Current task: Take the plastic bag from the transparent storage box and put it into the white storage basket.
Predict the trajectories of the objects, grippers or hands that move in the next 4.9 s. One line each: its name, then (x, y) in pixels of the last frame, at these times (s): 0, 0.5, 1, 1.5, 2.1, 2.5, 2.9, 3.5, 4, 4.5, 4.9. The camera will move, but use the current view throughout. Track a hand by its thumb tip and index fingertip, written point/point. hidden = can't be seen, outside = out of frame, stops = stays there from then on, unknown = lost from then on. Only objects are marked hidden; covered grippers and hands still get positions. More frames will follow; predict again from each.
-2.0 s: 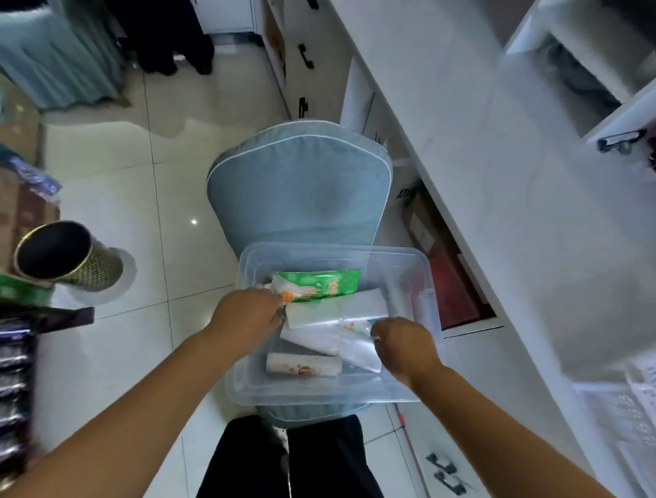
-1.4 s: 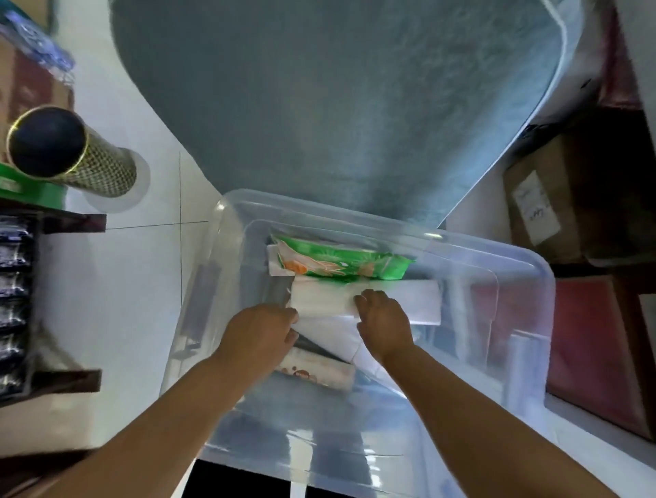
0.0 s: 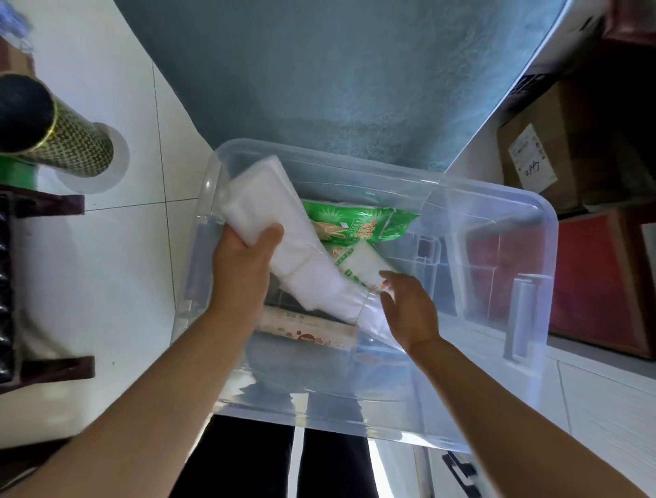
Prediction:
large banded bundle of white plastic bags: (287, 238) (250, 220) (205, 222) hidden hidden hidden hidden hidden hidden hidden hidden
flat banded bundle of white plastic bags: (375, 318) (317, 298) (363, 306) hidden hidden outside outside stops
left hand: (278, 224)/(266, 206) (259, 225)/(243, 197) (210, 192)/(183, 167) unknown
right hand: (385, 292)/(382, 273) (342, 299)/(350, 287) (385, 307)/(401, 283) unknown

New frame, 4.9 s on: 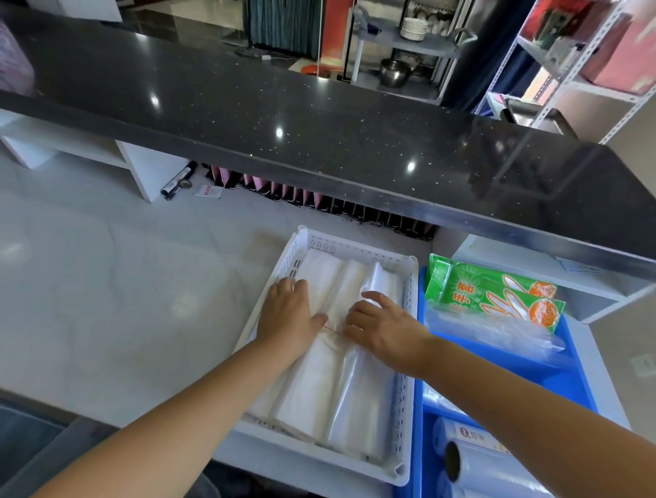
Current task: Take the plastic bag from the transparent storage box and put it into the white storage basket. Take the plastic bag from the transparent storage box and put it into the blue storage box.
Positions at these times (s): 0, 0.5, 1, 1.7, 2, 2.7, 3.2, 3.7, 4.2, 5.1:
left hand: (326, 314)/(305, 291) (322, 329)/(303, 316) (306, 330)/(300, 338) outside outside outside outside outside outside outside
right hand: (366, 331)/(350, 332) (364, 332)/(344, 331) (368, 332)/(345, 332) (112, 411)/(79, 418) outside outside outside outside outside outside

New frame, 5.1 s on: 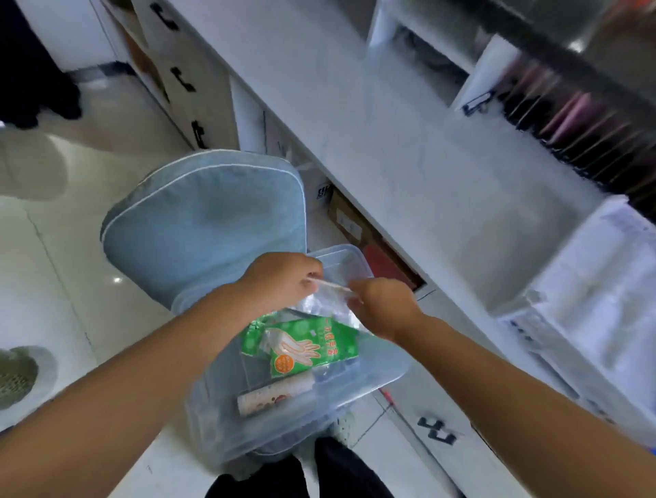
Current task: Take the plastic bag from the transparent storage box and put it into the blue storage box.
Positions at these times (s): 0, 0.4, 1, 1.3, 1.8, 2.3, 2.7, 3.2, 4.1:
small banded bundle of clear plastic bags: (330, 300) (504, 332) outside outside outside outside outside outside hidden
left hand: (312, 280)/(317, 279) (459, 287)/(466, 277) outside outside outside outside outside outside outside
right hand: (349, 295)/(349, 291) (525, 342)/(541, 353) outside outside outside outside outside outside outside

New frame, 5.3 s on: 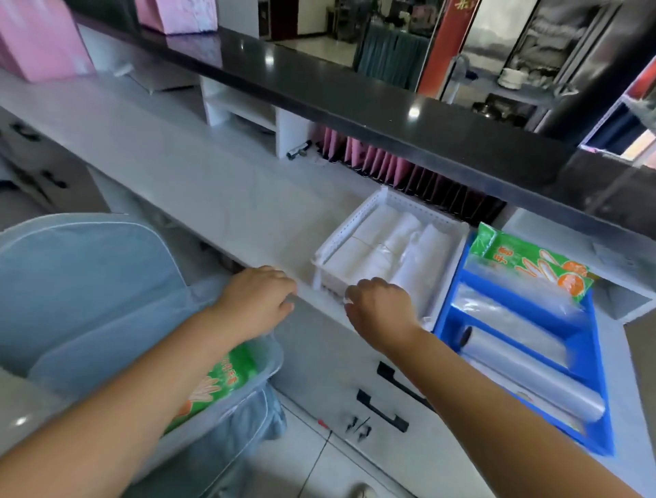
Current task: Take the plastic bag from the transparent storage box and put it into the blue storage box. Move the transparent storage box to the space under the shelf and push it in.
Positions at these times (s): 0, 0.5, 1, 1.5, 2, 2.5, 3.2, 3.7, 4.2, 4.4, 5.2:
green pack of disposable gloves: (215, 382) (215, 382) (215, 382) (211, 386) (212, 399) outside outside outside outside outside outside
transparent storage box: (184, 375) (184, 375) (184, 375) (168, 393) (169, 402) outside outside outside outside outside outside
left hand: (292, 301)/(295, 292) (87, 368)/(102, 357) (88, 344)/(102, 341) (106, 330)/(121, 308) (113, 326)/(121, 319) (145, 426)/(160, 418) outside outside outside outside outside
right hand: (359, 308)/(364, 314) (195, 370)/(199, 368) (198, 373)/(199, 372) (174, 417)/(191, 403) (172, 444)/(187, 447) outside outside outside outside outside outside

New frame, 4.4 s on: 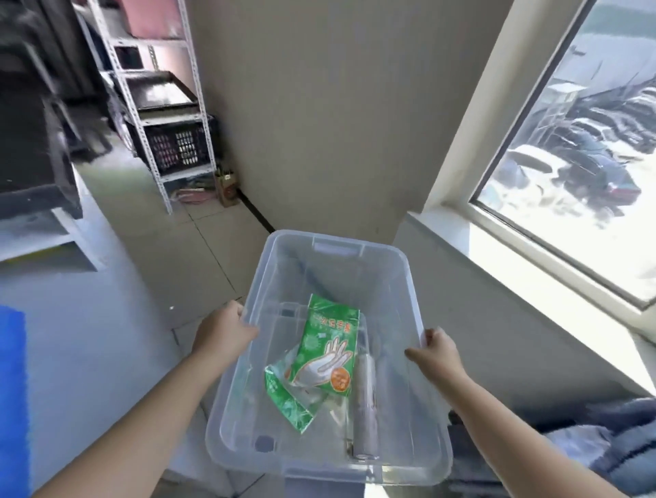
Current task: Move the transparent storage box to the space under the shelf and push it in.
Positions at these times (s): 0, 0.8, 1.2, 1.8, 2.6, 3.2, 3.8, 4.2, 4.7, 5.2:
green pack of disposable gloves: (327, 345) (261, 236) (236, 203) (174, 167) (78, 136) (2, 122) outside (8, 92) (37, 93) (76, 111)
transparent storage box: (330, 359) (260, 228) (238, 189) (177, 150) (77, 117) outside outside outside (18, 77) (59, 98)
left hand: (250, 328)/(241, 324) (203, 214)/(195, 209) (190, 179)/(186, 179) (130, 144)/(122, 146) (25, 106)/(14, 109) outside outside outside outside (43, 78)/(42, 78)
right hand: (411, 353)/(422, 349) (308, 206)/(309, 197) (276, 166)/(275, 160) (200, 125)/(197, 119) (103, 97)/(99, 91) (25, 83)/(21, 79) (16, 70)/(17, 68) (24, 66)/(27, 64) (35, 74)/(41, 73) (70, 96)/(74, 93)

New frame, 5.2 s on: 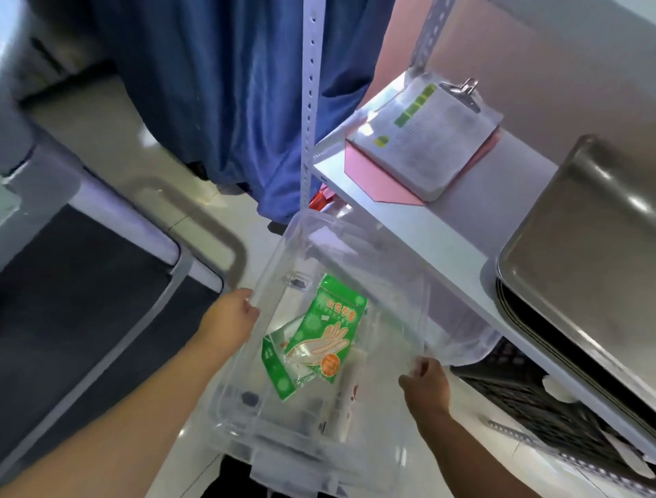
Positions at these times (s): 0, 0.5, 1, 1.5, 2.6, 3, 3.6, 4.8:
green pack of disposable gloves: (328, 328) (366, 268) (369, 262) (370, 275) (379, 278) (378, 270) (377, 269) (346, 248)
transparent storage box: (323, 354) (346, 299) (353, 285) (363, 305) (368, 296) (366, 284) (366, 284) (344, 270)
transparent box lid: (459, 331) (459, 331) (459, 331) (459, 331) (459, 331) (459, 331) (446, 317) (373, 285)
left hand: (250, 309)/(248, 314) (306, 240)/(311, 235) (313, 233)/(315, 227) (302, 271)/(294, 275) (299, 263)/(291, 275) (291, 268)/(292, 275) (294, 270)/(296, 267) (271, 254)/(279, 254)
right hand: (404, 383)/(412, 368) (412, 332)/(424, 321) (415, 316)/(423, 308) (439, 330)/(463, 347) (426, 342)/(416, 356) (433, 348)/(428, 355) (426, 316)/(443, 319) (291, 284)/(301, 267)

